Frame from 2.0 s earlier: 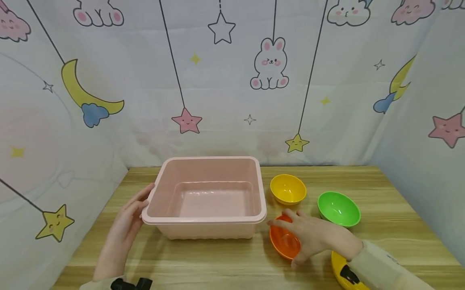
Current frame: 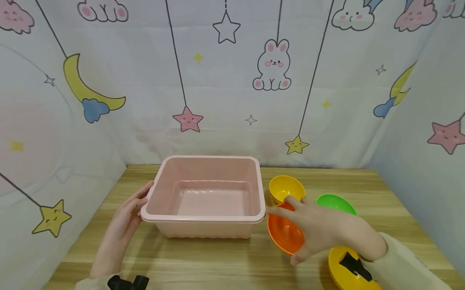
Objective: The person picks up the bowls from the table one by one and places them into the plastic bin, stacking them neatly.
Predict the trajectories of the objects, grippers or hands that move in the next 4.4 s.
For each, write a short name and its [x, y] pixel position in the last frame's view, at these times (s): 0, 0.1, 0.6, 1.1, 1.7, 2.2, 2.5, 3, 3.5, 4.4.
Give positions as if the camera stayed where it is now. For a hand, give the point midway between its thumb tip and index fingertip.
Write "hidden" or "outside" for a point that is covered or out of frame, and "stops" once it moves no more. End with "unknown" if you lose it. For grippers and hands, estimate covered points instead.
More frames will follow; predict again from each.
orange plastic bowl: [290, 229] [288, 227] [282, 212] [270, 197] [257, 183] [245, 176] [239, 174] [222, 170] [211, 170] [201, 174]
right hand: [271, 233] [270, 232] [265, 217] [254, 202] [241, 189] [229, 181] [223, 179] [207, 176] [197, 176] [189, 179]

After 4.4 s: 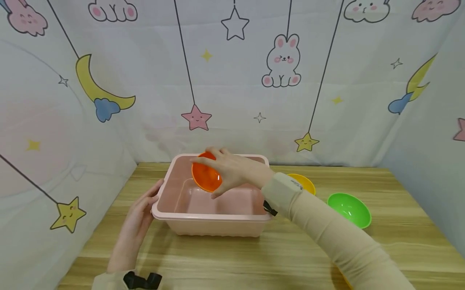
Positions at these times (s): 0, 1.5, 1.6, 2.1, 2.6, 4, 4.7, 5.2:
orange plastic bowl: [210, 172] [201, 183] [201, 185] [201, 188] [203, 192] [206, 197] stops
right hand: [198, 178] [190, 189] [190, 190] [190, 193] [192, 196] [194, 202] unknown

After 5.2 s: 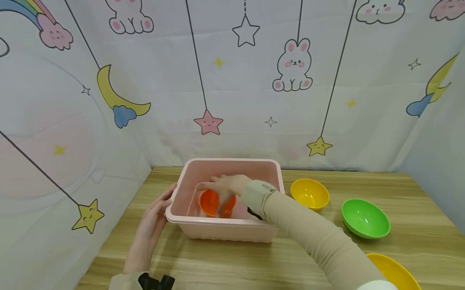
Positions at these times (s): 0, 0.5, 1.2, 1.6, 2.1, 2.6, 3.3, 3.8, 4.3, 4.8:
right hand: [203, 201] [205, 199] [207, 194] [210, 188] [214, 181] [218, 181] [227, 186] [237, 186] [247, 190] [256, 196]

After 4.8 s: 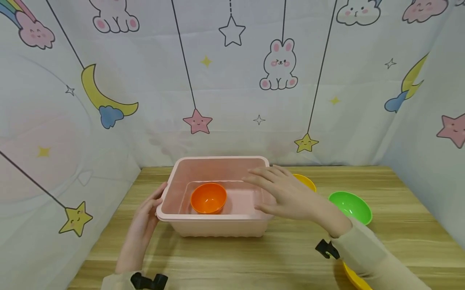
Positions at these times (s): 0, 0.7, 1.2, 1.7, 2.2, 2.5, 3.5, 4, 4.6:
right hand: [245, 191] [260, 199] [273, 207] [286, 213] [296, 224] [302, 227] [320, 241] [325, 246] [328, 252]

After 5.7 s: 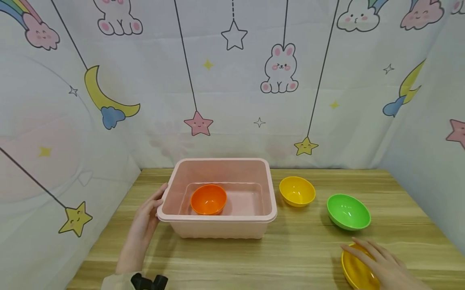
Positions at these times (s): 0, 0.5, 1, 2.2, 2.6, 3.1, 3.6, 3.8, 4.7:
yellow plastic bowl: [369, 270] [370, 270] [369, 270] [357, 258] [349, 249] [338, 237] [329, 228] [325, 225] [303, 209]
right hand: [337, 264] [338, 267] [338, 267] [328, 255] [322, 246] [312, 237] [303, 228] [300, 225] [282, 211]

